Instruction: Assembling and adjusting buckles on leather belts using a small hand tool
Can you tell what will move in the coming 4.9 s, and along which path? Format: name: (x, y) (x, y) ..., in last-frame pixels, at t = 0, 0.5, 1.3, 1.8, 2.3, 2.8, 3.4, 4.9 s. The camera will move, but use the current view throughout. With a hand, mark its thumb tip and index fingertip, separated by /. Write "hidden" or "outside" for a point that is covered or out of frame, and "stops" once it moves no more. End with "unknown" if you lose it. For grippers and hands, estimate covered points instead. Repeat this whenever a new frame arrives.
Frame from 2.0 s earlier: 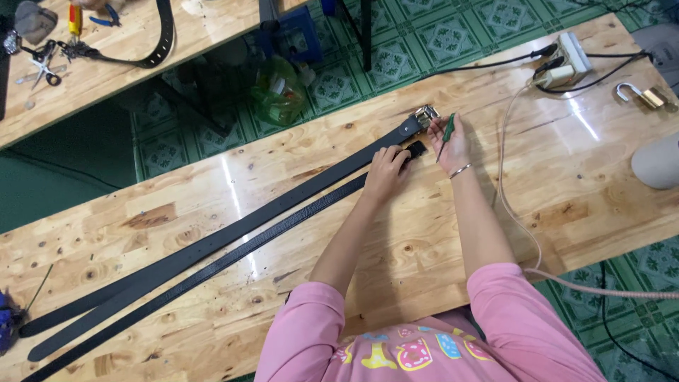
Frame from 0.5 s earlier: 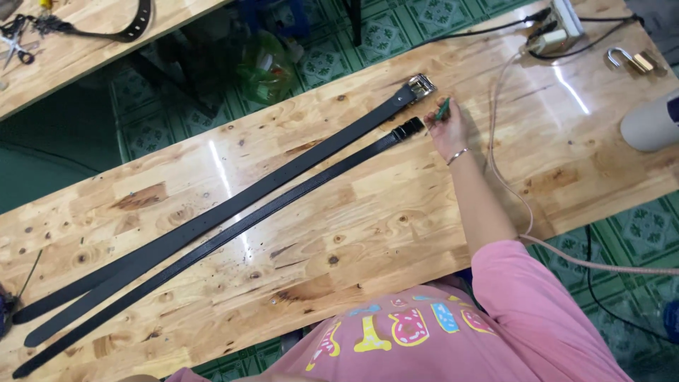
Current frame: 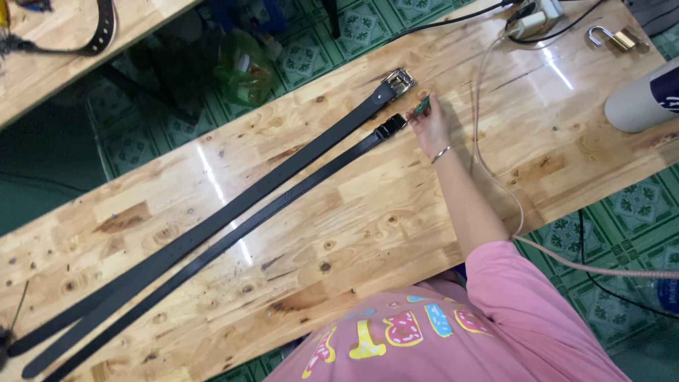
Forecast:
right hand: (432, 92)/(421, 99) (428, 99)/(425, 101) (428, 99)/(421, 100) (429, 100)/(420, 100) (430, 100)/(419, 102) (437, 106)/(426, 109) (430, 104)/(423, 108) (451, 87)/(439, 95)

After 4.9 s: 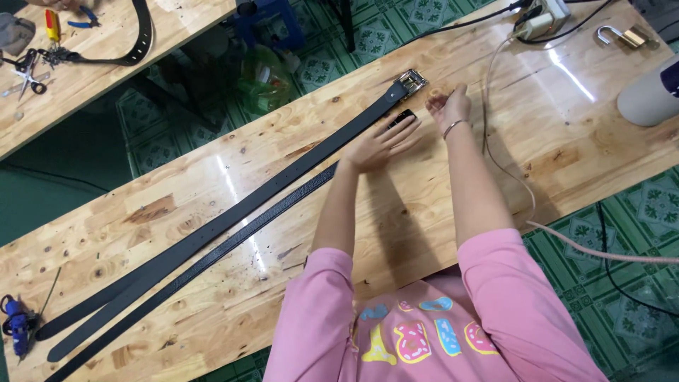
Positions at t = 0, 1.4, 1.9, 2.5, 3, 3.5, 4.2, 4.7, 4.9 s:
green-handled screwdriver: hidden hidden hidden hidden (466, 87) (422, 192) (469, 147) (461, 140) (453, 142)
black belt with silver pin buckle: (236, 213) (236, 213) (236, 213) (236, 213) (236, 213) (249, 208) (263, 208) (258, 211) (256, 207)
left hand: (389, 147)/(419, 136) (345, 96)/(356, 130) (420, 92)/(428, 84) (378, 92)/(375, 94) (399, 110)/(382, 94) (401, 104)/(391, 88) (428, 159)/(428, 138) (419, 149)/(415, 135) (424, 151)/(414, 134)
right hand: (458, 84)/(447, 92) (378, 89)/(368, 50) (386, 80)/(391, 49) (347, 102)/(388, 73) (461, 59)/(444, 90) (424, 196)/(422, 199) (473, 141)/(463, 143) (473, 139)/(468, 137) (460, 138)/(459, 137)

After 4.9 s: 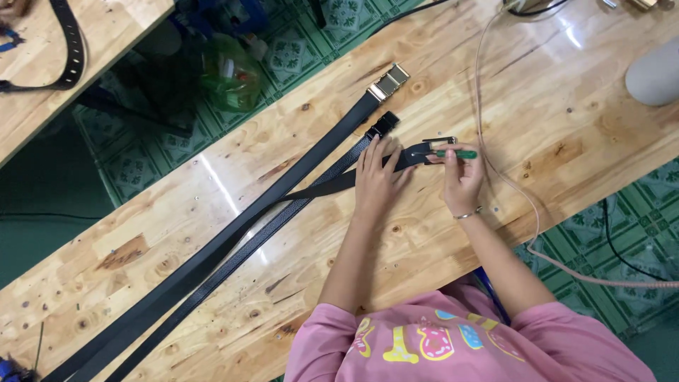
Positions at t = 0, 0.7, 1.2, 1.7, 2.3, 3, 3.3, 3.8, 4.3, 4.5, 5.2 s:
green-handled screwdriver: (446, 154) (437, 158) (419, 137) (422, 143) stops
right hand: (453, 150)/(452, 148) (426, 155)/(429, 144) (416, 144)/(404, 127) (411, 149)/(420, 147) (413, 141)/(429, 150) (413, 148)/(425, 150) (411, 151)/(424, 151) (413, 146)/(429, 151) stops

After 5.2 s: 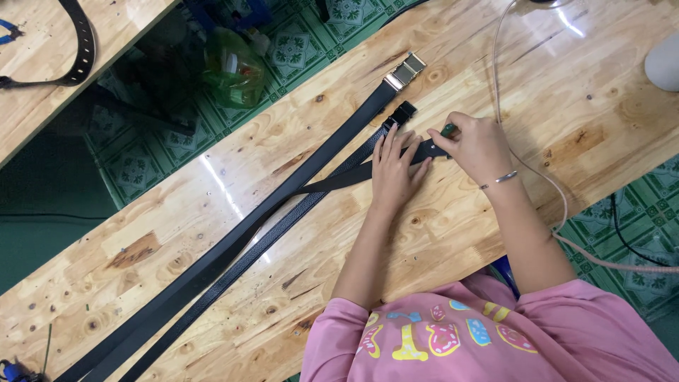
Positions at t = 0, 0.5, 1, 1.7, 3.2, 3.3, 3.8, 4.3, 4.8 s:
green-handled screwdriver: (447, 132) (447, 137) (453, 136) (418, 175) (374, 186) (375, 184) (400, 176) (398, 179) (394, 183)
black belt with silver pin buckle: (245, 233) (242, 235) (243, 238) (234, 240) (236, 226) (237, 225) (260, 245) (265, 246) (269, 244)
left hand: (430, 158)/(420, 138) (430, 160)/(420, 138) (430, 160)/(420, 139) (386, 179)/(384, 159) (279, 217)/(275, 191) (280, 218)/(276, 192) (300, 225)/(297, 204) (264, 268)/(251, 244) (221, 282)/(212, 272)
right hand: (437, 133)/(450, 137) (433, 135)/(446, 140) (433, 128)/(447, 143) (417, 173)/(402, 165) (371, 185)/(361, 164) (371, 184)/(362, 163) (380, 162)/(374, 157) (389, 175)/(387, 166) (376, 184)/(376, 160)

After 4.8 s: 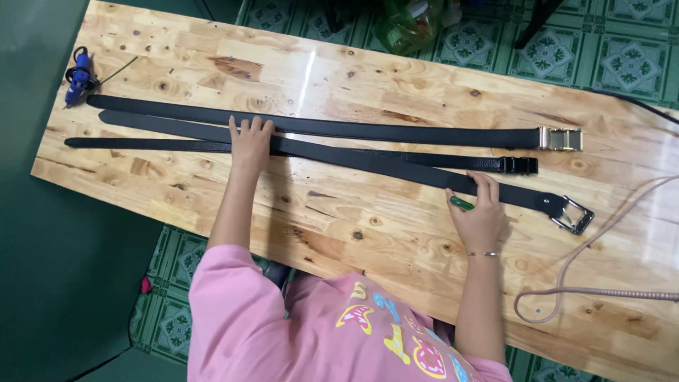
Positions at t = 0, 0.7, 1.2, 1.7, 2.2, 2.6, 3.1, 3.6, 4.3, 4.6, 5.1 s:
green-handled screwdriver: (462, 203) (460, 207) (461, 205) (464, 201) (465, 196) (463, 193) (449, 205) (517, 228) (524, 232) (539, 240) (532, 240)
black belt with silver pin buckle: (327, 154) (327, 158) (326, 157) (326, 156) (328, 157) (331, 160) (305, 184) (298, 179) (304, 180) (314, 183) (315, 182)
left hand: (263, 146)/(266, 132) (218, 146)/(216, 127) (212, 137)/(187, 140) (217, 126)/(202, 137) (206, 115)/(191, 125) (189, 131)/(172, 140) (160, 172)/(126, 172) (149, 163)/(131, 153) (161, 152)/(135, 158) (205, 143)/(180, 135) (465, 235)/(485, 218)
right hand: (448, 190)/(467, 174) (440, 197)/(455, 181) (440, 196)/(455, 180) (442, 197)/(458, 181) (443, 198)/(457, 180) (444, 198)/(455, 180) (440, 201)/(446, 183) (501, 220)/(514, 224) (510, 221)/(519, 235) (521, 226)/(527, 234) (510, 232)/(518, 233)

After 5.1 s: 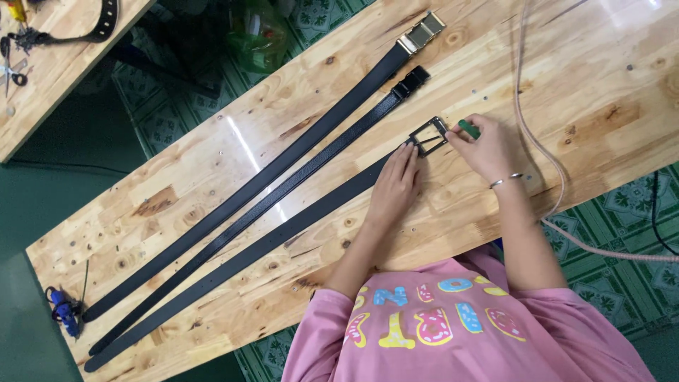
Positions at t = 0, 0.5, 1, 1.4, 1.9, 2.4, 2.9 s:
green-handled screwdriver: (469, 129) (468, 131) (469, 130) (478, 131) (456, 140) stops
right hand: (448, 139)/(454, 134) (449, 139)/(453, 135) (449, 138)/(453, 132) (464, 129)/(468, 140) (464, 138)/(455, 136) stops

